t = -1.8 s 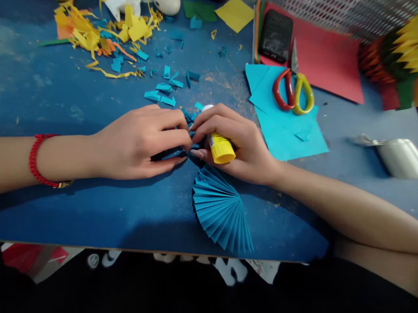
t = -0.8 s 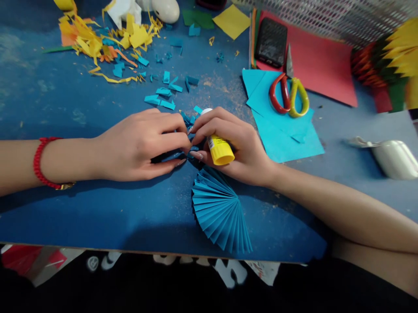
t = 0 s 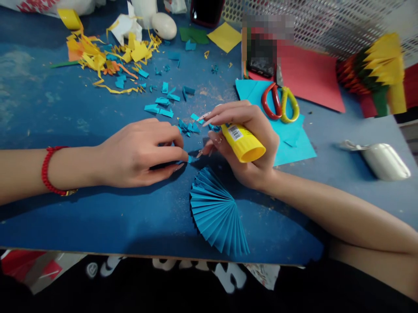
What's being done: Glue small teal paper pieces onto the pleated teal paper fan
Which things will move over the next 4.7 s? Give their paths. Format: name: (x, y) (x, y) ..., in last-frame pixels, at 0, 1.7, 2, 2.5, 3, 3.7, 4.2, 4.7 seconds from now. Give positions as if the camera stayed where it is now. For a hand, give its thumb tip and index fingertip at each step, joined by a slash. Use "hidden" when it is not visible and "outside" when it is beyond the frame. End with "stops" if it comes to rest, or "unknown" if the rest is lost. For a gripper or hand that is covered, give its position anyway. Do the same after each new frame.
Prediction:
yellow glue stick: (239, 140) (200, 147) (199, 146) (198, 145) (199, 142) (230, 156) (225, 163) (220, 165)
small teal paper piece: (191, 160) hidden hidden hidden hidden (184, 156) (182, 153) (182, 153)
right hand: (209, 138)/(204, 131) (188, 167)/(182, 156) (188, 168)/(184, 158) (188, 160)/(183, 154) (189, 160)/(186, 153) (192, 171)/(196, 147) (192, 178)/(188, 154) (196, 166)/(187, 151)

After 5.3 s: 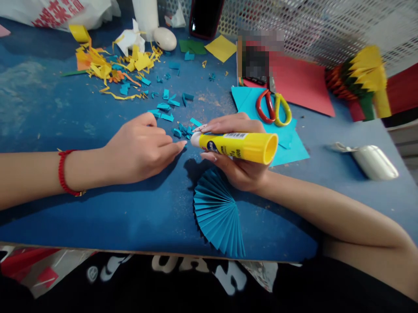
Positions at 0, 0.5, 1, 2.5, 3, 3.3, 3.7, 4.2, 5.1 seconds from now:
yellow glue stick: (235, 145) (229, 141) (205, 139) (201, 135) (225, 114) (228, 113) (227, 113) (249, 121) (227, 142)
left hand: (178, 149)/(170, 153) (180, 161)/(180, 160) (183, 168)/(173, 167) (179, 168)/(174, 166) (169, 153)/(170, 162) (170, 155)/(171, 163) (177, 150)/(175, 153) (177, 148)/(179, 151) (187, 156)/(175, 155)
right hand: (201, 155)/(204, 135) (199, 156)/(200, 136) (187, 156)/(187, 149) (186, 148)/(184, 144) (195, 131)/(200, 120) (198, 128)/(202, 115) (195, 130)/(199, 121) (215, 130)/(215, 128) (197, 138)/(195, 135)

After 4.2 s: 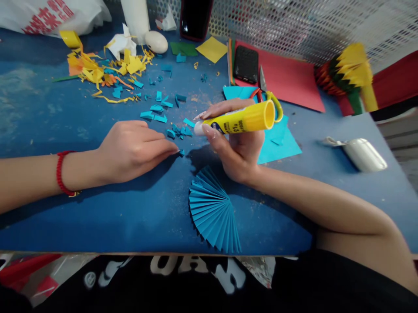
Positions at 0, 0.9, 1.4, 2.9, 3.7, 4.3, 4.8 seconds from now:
yellow glue stick: (236, 120) (219, 141) (216, 146) (212, 153) (215, 154) (219, 156) (220, 157)
left hand: (171, 149)/(173, 152) (181, 156)/(169, 156) (175, 156)/(171, 156) (178, 145)/(173, 150) (188, 223)/(199, 221) (186, 215)/(201, 211) (190, 217)/(203, 211)
right hand: (205, 129)/(205, 128) (190, 138)/(188, 136) (189, 142)/(184, 139) (186, 147)/(182, 151) (191, 145)/(191, 150) (197, 146)/(193, 152) (195, 152)/(195, 152)

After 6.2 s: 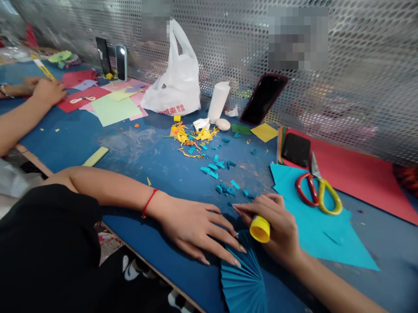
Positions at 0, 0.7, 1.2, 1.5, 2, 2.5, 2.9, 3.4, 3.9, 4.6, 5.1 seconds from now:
yellow glue stick: (261, 227) (262, 233) (259, 233) (259, 226) (288, 235) (270, 233) (259, 242) (245, 248) (242, 249) (247, 242) (249, 243)
pleated teal paper fan: (243, 278) (243, 264) (243, 266) (239, 276) (231, 252) (233, 252) (234, 249) (233, 248) (231, 249) (233, 254) (233, 254)
small teal paper piece: hidden hidden hidden hidden (246, 197) (233, 211) (226, 221) (221, 226) (220, 227) (222, 222) (222, 223)
left hand: (211, 267)/(228, 265) (218, 259)/(224, 263) (217, 258)/(217, 263) (220, 247)/(220, 251) (223, 227)/(219, 228) (222, 226)/(212, 226) (219, 233)/(202, 232) (222, 221)/(219, 223) (220, 228)/(218, 220) (220, 223)/(220, 218) (219, 224)/(219, 219)
right hand: (239, 205)/(235, 210) (241, 210)/(237, 212) (237, 213)/(235, 212) (236, 204)/(234, 208) (251, 203)/(247, 200) (245, 211)/(239, 217) (235, 221)/(233, 230) (233, 219)/(228, 232) (229, 218)/(232, 233) (230, 218)/(232, 232) (234, 220)/(233, 231)

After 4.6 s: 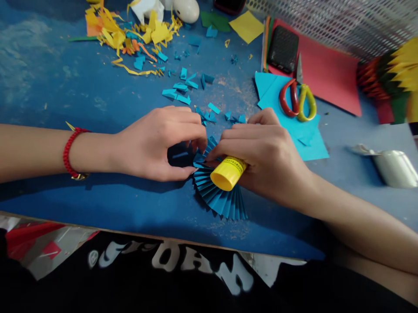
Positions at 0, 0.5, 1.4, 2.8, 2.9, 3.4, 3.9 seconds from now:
yellow glue stick: (231, 170) (234, 170) (235, 173) (235, 143) (234, 136) (239, 98) hidden
left hand: (198, 160)/(198, 154) (196, 161)/(196, 156) (196, 159)/(184, 160) (203, 166)/(177, 169) (205, 168)/(173, 168) (204, 169)/(172, 163) (202, 152)/(166, 156)
right hand: (210, 151)/(213, 165) (214, 151)/(214, 164) (214, 152)/(213, 167) (210, 127)/(215, 129) (211, 123)/(215, 122) (234, 89)/(237, 92) (231, 83)/(219, 89)

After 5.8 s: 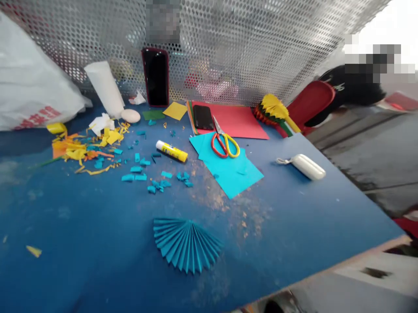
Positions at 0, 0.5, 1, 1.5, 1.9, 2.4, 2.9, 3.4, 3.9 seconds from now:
yellow glue stick: (172, 151) (172, 151) (172, 151) (172, 151) (172, 144) (185, 125) (195, 124) (185, 132) hidden

